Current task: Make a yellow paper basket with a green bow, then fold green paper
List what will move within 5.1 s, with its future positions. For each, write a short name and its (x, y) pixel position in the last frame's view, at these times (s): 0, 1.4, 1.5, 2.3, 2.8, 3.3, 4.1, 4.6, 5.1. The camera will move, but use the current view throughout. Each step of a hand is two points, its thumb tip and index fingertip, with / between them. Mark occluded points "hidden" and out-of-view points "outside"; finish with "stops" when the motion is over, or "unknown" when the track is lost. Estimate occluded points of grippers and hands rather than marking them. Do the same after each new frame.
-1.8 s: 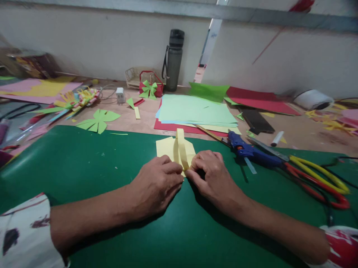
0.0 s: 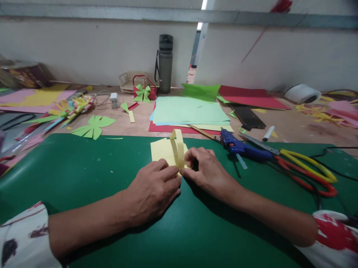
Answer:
yellow paper basket with handle: (170, 155) (169, 152) (170, 151) (169, 126) (202, 150) (200, 155) (204, 164) (210, 175) (203, 170)
left hand: (181, 187)/(177, 188) (169, 176)/(170, 181) (170, 175)/(169, 177) (146, 130)/(148, 137) (183, 147)/(179, 148) (194, 170)/(193, 170) (197, 176)/(205, 176) (224, 234)/(222, 176) unknown
right hand: (185, 168)/(187, 165) (205, 155)/(198, 156) (206, 157)/(202, 162) (221, 158)/(228, 175) (234, 157)/(226, 140) (224, 162)/(227, 145) (222, 171)/(215, 177) (224, 187)/(204, 194) (208, 198)/(205, 211)

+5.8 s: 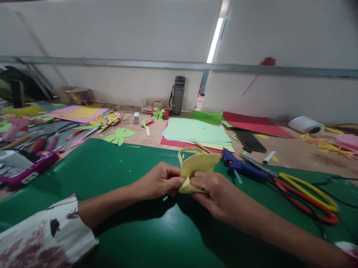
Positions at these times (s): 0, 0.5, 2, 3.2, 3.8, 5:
left hand: (185, 181)/(183, 192) (175, 190)/(178, 190) (187, 183)/(197, 178) (188, 185)/(192, 181) (185, 184)/(191, 185) (185, 183)/(187, 188)
right hand: (195, 191)/(198, 202) (197, 195)/(196, 201) (192, 184)/(192, 192) (193, 182)/(196, 192) (188, 184)/(190, 196) (189, 179)/(194, 192)

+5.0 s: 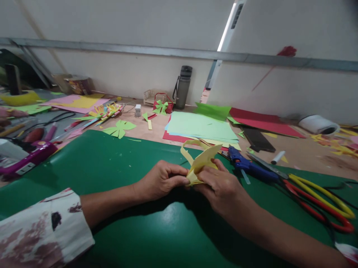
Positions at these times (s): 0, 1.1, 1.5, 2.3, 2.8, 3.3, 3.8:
left hand: (189, 182)/(192, 188) (187, 176)/(188, 185) (184, 172)/(183, 170) (184, 181)/(192, 178) (178, 166)/(178, 169) (180, 166)/(175, 168) (176, 166)/(175, 170)
right hand: (194, 178)/(199, 192) (191, 175)/(196, 187) (191, 173)/(195, 185) (196, 173)/(195, 183) (238, 158)/(231, 157) (229, 199)/(214, 172) (223, 203)/(221, 211)

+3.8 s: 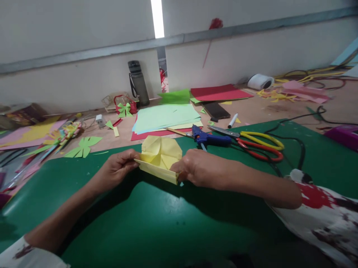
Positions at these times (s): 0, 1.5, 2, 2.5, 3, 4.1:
left hand: (139, 162)/(140, 166) (140, 172)/(140, 181) (150, 186)/(158, 178) (158, 188)/(161, 193) (155, 185)/(162, 187) unknown
right hand: (185, 177)/(184, 185) (190, 167)/(187, 173) (185, 172)/(184, 177) (184, 176)/(181, 181) (174, 180)/(175, 177) (185, 167)/(183, 179)

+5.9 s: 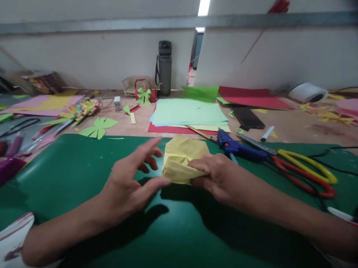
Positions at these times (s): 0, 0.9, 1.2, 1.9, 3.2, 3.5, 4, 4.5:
yellow paper basket with handle: (183, 161) (194, 143) (186, 146) (184, 150) (183, 164) (181, 169) (176, 157) (169, 142)
left hand: (166, 175)/(164, 147) (184, 159)/(196, 155) (163, 140)/(194, 152) (185, 163)/(187, 153) (185, 165)/(186, 157) (183, 167)/(185, 162) (178, 158)/(179, 153) (166, 153)/(179, 160)
right hand: (197, 179)/(196, 187) (200, 162)/(188, 161) (196, 164)/(186, 168) (198, 166)/(186, 173) (195, 166)/(196, 159) (197, 168)/(196, 164) (203, 158)/(205, 156) (227, 160)/(225, 141)

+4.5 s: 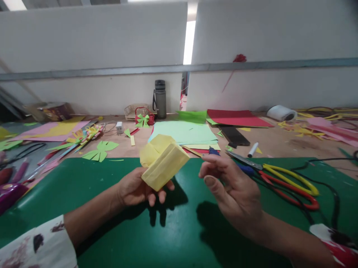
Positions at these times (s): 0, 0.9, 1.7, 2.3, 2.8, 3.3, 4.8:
yellow paper basket with handle: (163, 162) (169, 168) (171, 165) (179, 155) stops
left hand: (161, 172)/(173, 178) (165, 180)/(174, 180) (160, 162)/(171, 172) (158, 161)/(157, 162) (160, 165)/(157, 165) (162, 163)/(155, 170) (162, 173)/(156, 174)
right hand: (207, 175)/(204, 160) (198, 175)/(200, 179) (197, 169)/(200, 174) (196, 165)/(201, 173) (196, 166)/(201, 172) (196, 169)/(200, 174) (194, 169)/(202, 173)

